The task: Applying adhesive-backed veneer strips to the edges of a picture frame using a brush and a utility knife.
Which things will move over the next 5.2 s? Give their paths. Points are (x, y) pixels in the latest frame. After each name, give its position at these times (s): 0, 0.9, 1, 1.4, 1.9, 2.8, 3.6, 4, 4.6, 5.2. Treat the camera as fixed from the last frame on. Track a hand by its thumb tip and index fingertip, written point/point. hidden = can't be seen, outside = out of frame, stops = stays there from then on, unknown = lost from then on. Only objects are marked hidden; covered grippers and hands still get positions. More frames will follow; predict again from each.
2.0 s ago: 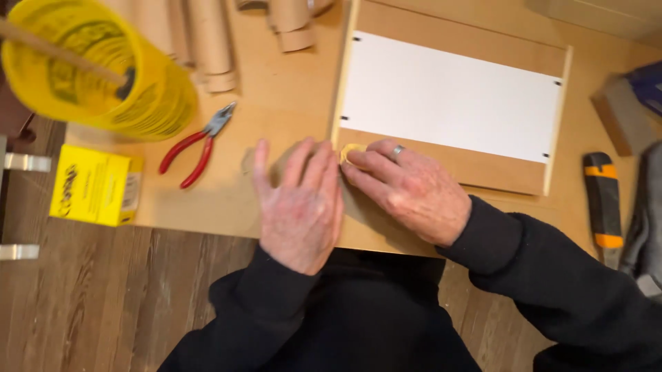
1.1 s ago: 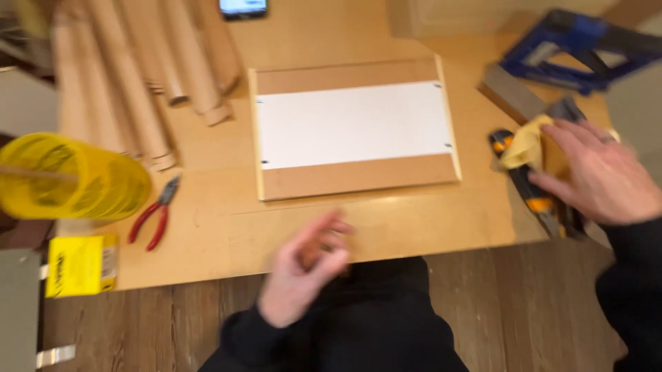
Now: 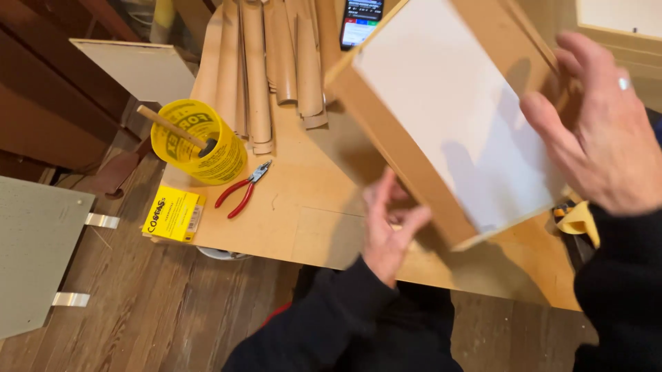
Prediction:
picture frame with white back: (460, 112) (435, 136) (431, 139) stops
brown adhesive veneer strip: hidden hidden hidden hidden hidden (318, 15) (431, 211) (427, 199) (425, 210) (423, 211)
left hand: (427, 212)/(392, 168) (398, 145)/(372, 121) (397, 146)/(369, 120) (340, 121)/(331, 116) (303, 66)/(292, 63) (301, 24)/(297, 27) (386, 198)/(392, 185) (362, 189)/(370, 181) (353, 205)/(359, 196) (355, 213)/(362, 204)
right hand: (519, 108)/(552, 51) (470, 156)/(500, 133) (465, 157)/(494, 133) (479, 197)/(503, 160) (519, 265)/(525, 230) (531, 261)/(530, 230) (487, 214)/(486, 205) (488, 223)/(485, 206) (477, 224)/(483, 201) (476, 221)/(482, 200)

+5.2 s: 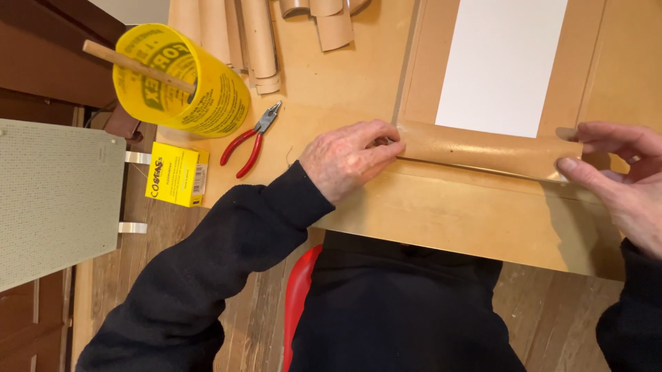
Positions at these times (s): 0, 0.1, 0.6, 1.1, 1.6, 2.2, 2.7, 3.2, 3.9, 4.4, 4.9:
brown adhesive veneer strip: (488, 152) (487, 152) (484, 156) (493, 153) (488, 155) (482, 157) (544, 155) outside (520, 260) (494, 280) (546, 243)
left hand: (390, 159)/(399, 147) (390, 158)/(399, 147) (403, 160)/(413, 147) (406, 157)/(414, 144) (391, 158)/(406, 145) (390, 159)/(397, 149) (450, 157)/(461, 120) outside (457, 245)/(449, 223) (440, 265)/(438, 247) (496, 230)/(506, 211)
right hand: (568, 162)/(585, 131) (565, 164)/(583, 131) (565, 171)/(582, 148) (571, 189)/(576, 168) (565, 186)/(569, 169) (564, 188)/(579, 176) (636, 193)/(659, 153) outside (581, 282)/(593, 278) (546, 295)/(568, 292) (592, 247)/(632, 247)

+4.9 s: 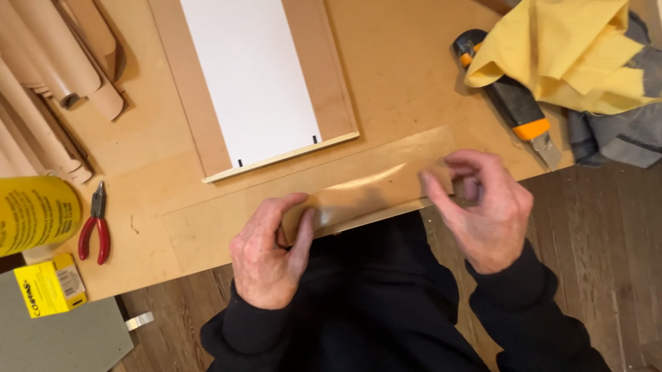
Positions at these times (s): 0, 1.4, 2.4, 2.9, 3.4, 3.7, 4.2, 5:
brown adhesive veneer strip: (367, 198) (346, 198) (349, 182) stops
black and orange utility knife: (509, 97) (478, 172) (456, 245) (454, 239) stops
left hand: (311, 214)/(301, 196) (406, 212)/(414, 172) (417, 190)/(419, 162) (419, 191)/(424, 160) (420, 191)/(422, 156) (417, 190)/(420, 155) stops
right hand: (428, 173)/(456, 157) (507, 203)/(513, 152) (438, 251)/(454, 254) (434, 251)/(446, 250) (436, 238)/(443, 231) (435, 239)/(440, 230) (440, 236)/(444, 232) (439, 242)/(444, 234)

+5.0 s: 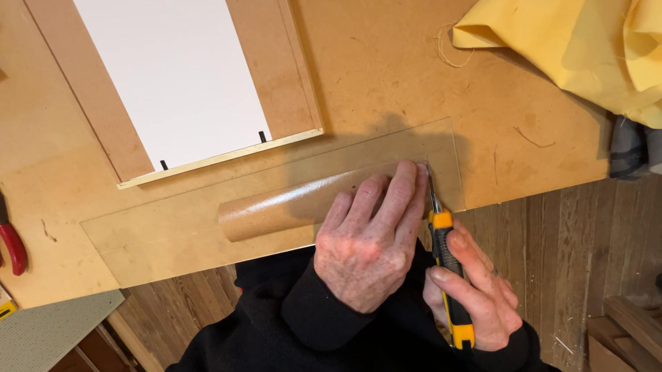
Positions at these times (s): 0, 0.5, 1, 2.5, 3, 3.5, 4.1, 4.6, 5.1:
black and orange utility knife: (450, 273) (450, 276) (453, 281) (454, 299) (459, 307) (464, 276) (453, 265) (450, 270) (454, 286)
right hand: (434, 262)/(441, 263) (434, 270)/(442, 268) (439, 272)/(444, 274) (437, 286)/(446, 291) (439, 309)/(458, 308) (434, 270)/(461, 266) (423, 257)/(447, 252) (428, 253)/(446, 256) (430, 274)/(447, 275)

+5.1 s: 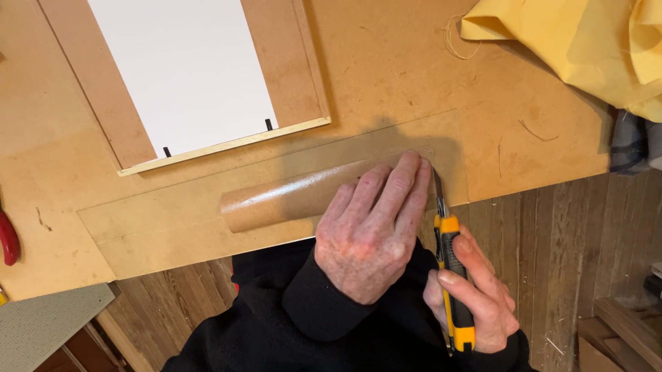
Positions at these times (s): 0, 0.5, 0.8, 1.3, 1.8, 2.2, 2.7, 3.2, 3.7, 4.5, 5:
brown adhesive veneer strip: (326, 190) (327, 189) (324, 189) (323, 194) (320, 190) (321, 189) (324, 191) (310, 217) (307, 219) (300, 227) (300, 227)
black and orange utility knife: (455, 277) (458, 291) (506, 320) (469, 278) (451, 262) (449, 270) (507, 291) (598, 353) (543, 371) outside outside
left hand: (407, 202)/(418, 156) (409, 206)/(421, 158) (409, 200)/(427, 152) (407, 207)/(421, 158) (408, 204)/(416, 153) (407, 200)/(416, 155) (406, 202)/(421, 159) (402, 237)/(449, 213) (425, 250)/(428, 207) (516, 262)/(500, 206) (508, 289)/(514, 204)
right hand: (431, 266)/(449, 266) (436, 277)/(454, 281) (473, 322)/(509, 319) (437, 267)/(461, 265) (428, 242)/(446, 244) (428, 256)/(443, 256) (469, 279)/(498, 279) (546, 329)/(600, 327) (502, 335)/(536, 325) outside outside

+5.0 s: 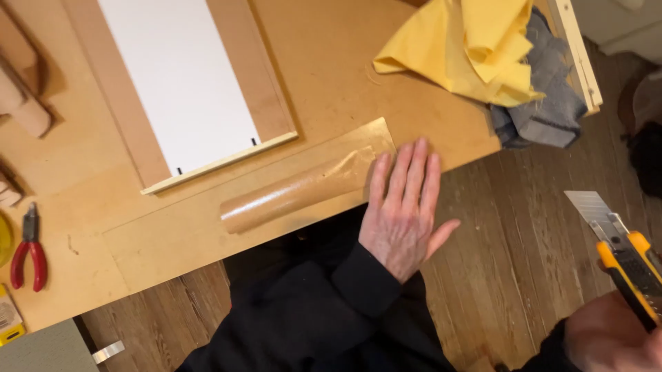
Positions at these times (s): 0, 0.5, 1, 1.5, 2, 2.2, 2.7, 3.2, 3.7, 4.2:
brown adhesive veneer strip: (298, 190) (308, 200) (303, 200) (294, 221) (283, 232) (246, 247) (157, 361) outside outside outside
black and orange utility knife: (633, 277) (489, 150) (415, 107) (393, 133) stops
left hand: (473, 242)/(455, 171) (346, 225)/(337, 195) (265, 242)/(218, 195) (260, 238)/(201, 195) (213, 329)/(199, 319) (194, 346)/(181, 336) (124, 365)/(112, 347) outside outside outside
right hand: (660, 321)/(647, 272) (474, 169)/(505, 101) (422, 131)/(436, 87) (338, 222)/(313, 152) (326, 230)/(316, 206) (290, 250)/(277, 226) (197, 347)/(170, 308) (196, 349)/(186, 324) outside outside

